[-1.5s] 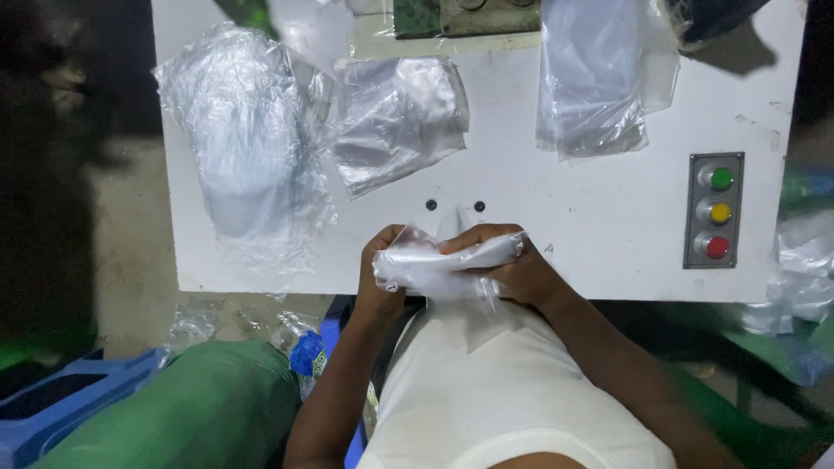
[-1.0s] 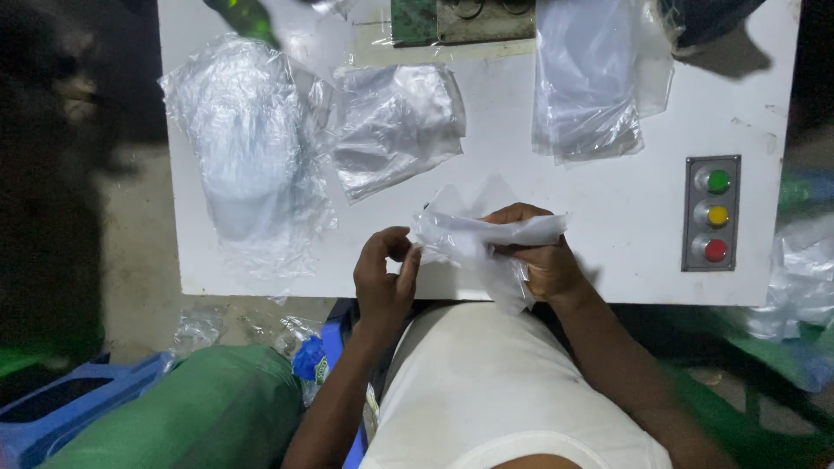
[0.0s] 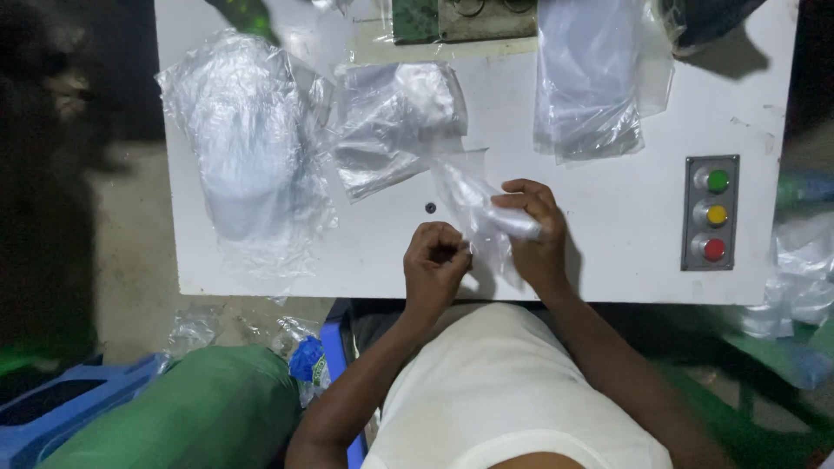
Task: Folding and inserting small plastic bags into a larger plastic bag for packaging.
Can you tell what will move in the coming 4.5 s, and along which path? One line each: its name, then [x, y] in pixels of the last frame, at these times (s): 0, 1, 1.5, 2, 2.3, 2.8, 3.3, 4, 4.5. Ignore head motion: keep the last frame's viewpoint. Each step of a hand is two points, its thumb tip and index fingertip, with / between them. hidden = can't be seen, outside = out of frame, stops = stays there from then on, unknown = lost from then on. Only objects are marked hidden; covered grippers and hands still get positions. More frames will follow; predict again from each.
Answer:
bundle of small clear plastic bags: [498, 218] [481, 211] [470, 217] [460, 213] [459, 201] [460, 211] [480, 242] [475, 261] [468, 270]
left hand: [464, 249]/[461, 247] [507, 271]/[509, 270] [507, 248]/[512, 231] [496, 243]/[493, 202] [473, 241]/[475, 201] [492, 251]/[488, 219] [450, 208]/[460, 209] [466, 228]/[462, 223] [459, 240]/[461, 233]
right hand: [494, 220]/[493, 203] [517, 213]/[498, 213] [504, 217]/[481, 231] [507, 200]/[495, 166] [450, 217]/[447, 176] [537, 193]/[537, 156] [507, 256]/[516, 237] [483, 219]/[484, 218] [477, 244]/[489, 237]

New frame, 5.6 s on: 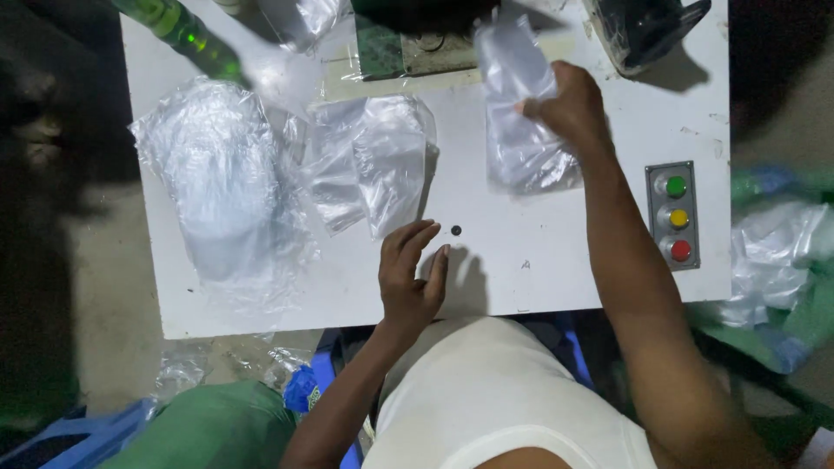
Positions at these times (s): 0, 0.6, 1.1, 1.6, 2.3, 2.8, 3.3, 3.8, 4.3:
bundle of small clear plastic bags: [524, 107] [549, 248] [494, 211] [498, 214] [497, 260] [512, 247] [521, 244] [551, 231] [529, 243]
small clear plastic bag: hidden hidden [454, 161] [470, 174] stops
clear outer plastic bag: hidden hidden hidden hidden hidden hidden [249, 231] [390, 219] [474, 267]
left hand: [443, 247]/[434, 226] [517, 229]/[525, 218] [477, 235]/[474, 244] [483, 243]/[450, 222] [424, 244]/[411, 226] [294, 243]/[280, 245] [275, 245]/[274, 249] [390, 229]/[387, 234] [410, 213]/[452, 220]
right hand: [521, 108]/[541, 85] [540, 234]/[541, 216] [515, 256]/[543, 201] [508, 230]/[512, 214] [496, 265]/[495, 238] [514, 252]/[508, 229] [520, 255]/[512, 229] [547, 232]/[547, 213] [536, 245]/[525, 233]

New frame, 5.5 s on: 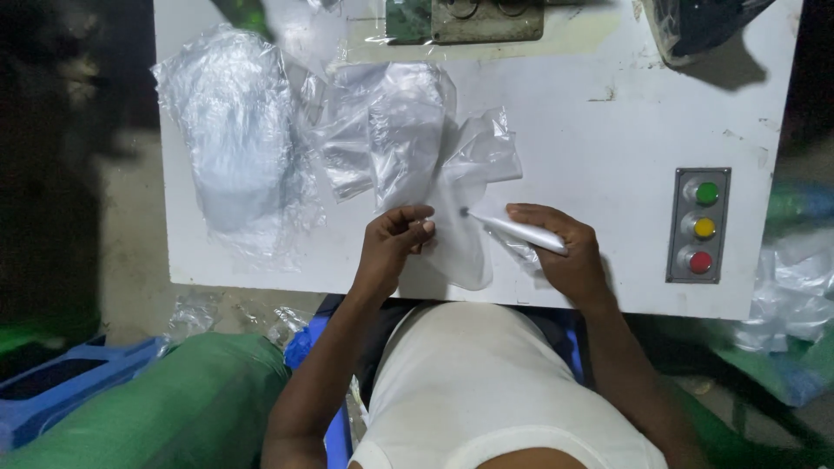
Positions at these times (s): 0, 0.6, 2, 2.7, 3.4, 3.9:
bundle of small clear plastic bags: [519, 236] [533, 227] [437, 250] [483, 228] [491, 245] [499, 181]
clear outer plastic bag: [453, 234] [447, 221] [418, 243] [410, 251] [470, 237] [470, 167]
left hand: [432, 225]/[428, 212] [420, 212]/[419, 204] [407, 247]/[405, 250] [369, 267]/[371, 267] [447, 231]/[437, 241] [459, 210]/[455, 197]
right hand: [523, 237]/[512, 223] [533, 232]/[527, 210] [460, 260]/[442, 246] [499, 229]/[495, 210] [504, 262]/[505, 231] [515, 187]/[523, 172]

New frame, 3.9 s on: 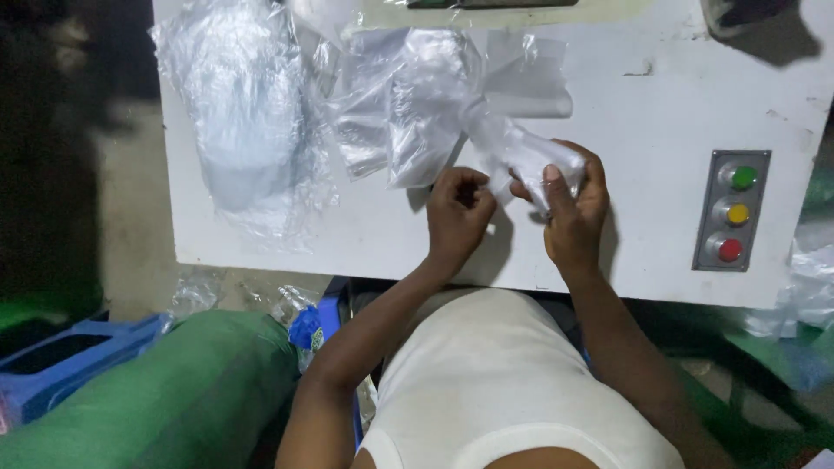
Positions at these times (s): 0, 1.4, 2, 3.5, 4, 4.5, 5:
bundle of small clear plastic bags: [532, 159] [512, 102] stops
stack of flat clear plastic bags: hidden outside outside [630, 61] stops
bundle of small clear plastic bags: hidden outside outside [542, 172] [493, 190] [496, 201] [508, 216]
left hand: [480, 189]/[478, 175] outside outside [504, 173]/[503, 150] [472, 206]/[467, 176] [480, 232]/[454, 201] [348, 183]/[332, 168]
right hand: [545, 166]/[554, 150] outside outside [571, 169]/[552, 135] [506, 272]/[554, 197] [504, 229]/[513, 203] [503, 233]/[518, 210]

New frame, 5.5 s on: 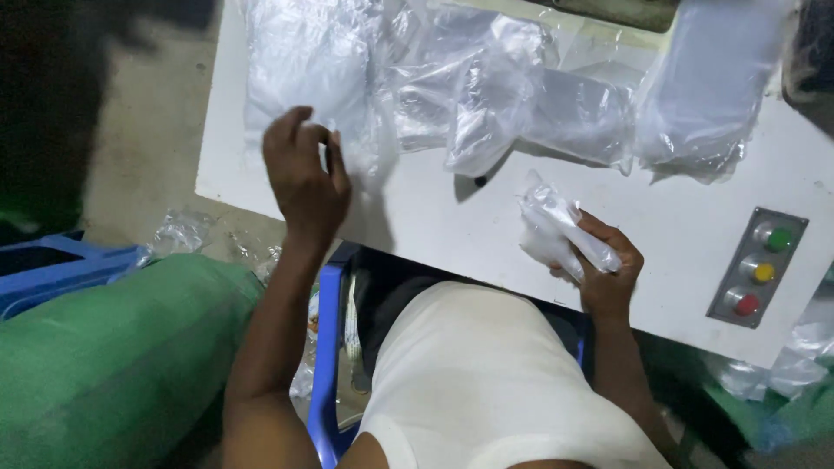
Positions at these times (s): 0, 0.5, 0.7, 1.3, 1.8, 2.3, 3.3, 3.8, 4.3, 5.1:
bundle of small clear plastic bags: [563, 232] [644, 251] [595, 237] [579, 254] [571, 238] [595, 199] [550, 212] [548, 228] [536, 268] [532, 207]
clear outer plastic bag: [341, 130] [548, 201] [549, 198] [550, 215] [557, 209] [591, 170] hidden hidden hidden hidden
left hand: [337, 132]/[328, 144] [499, 190]/[525, 213] [498, 195]/[513, 196] [522, 223]/[506, 216] [525, 215]/[536, 197] [561, 220]/[563, 221] [577, 242]/[580, 235] [546, 204]/[545, 177] [542, 243]/[534, 228] [514, 212]/[502, 220]
right hand: [563, 239]/[579, 223] [633, 258]/[668, 243] [582, 255]/[593, 236] [583, 259]/[602, 235] [581, 259]/[586, 235] [592, 221]/[609, 200] [633, 240]/[642, 199] [577, 230]/[592, 207] [554, 238]/[553, 229] outside

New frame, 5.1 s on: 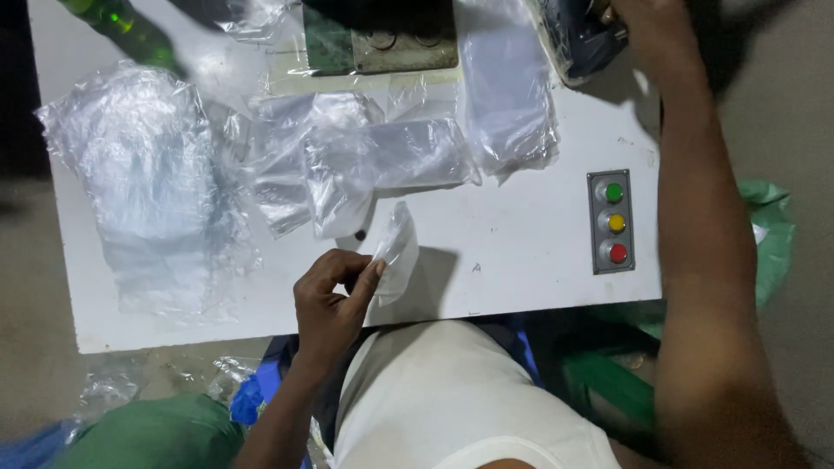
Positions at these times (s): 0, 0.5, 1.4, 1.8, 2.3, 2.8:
bundle of small clear plastic bags: [395, 253] [397, 249] [410, 256] [414, 237] [471, 248] [461, 297]
left hand: [380, 264]/[375, 273] [383, 255]/[380, 266] [393, 263]/[388, 274] [421, 261]/[414, 265] [456, 263]/[454, 268] [455, 301]/[454, 295]
right hand: outside/[618, 23] [611, 83]/[620, 80] [629, 70]/[614, 90] [606, 130]/[594, 158] [475, 245]/[476, 282] [460, 295]/[454, 285]

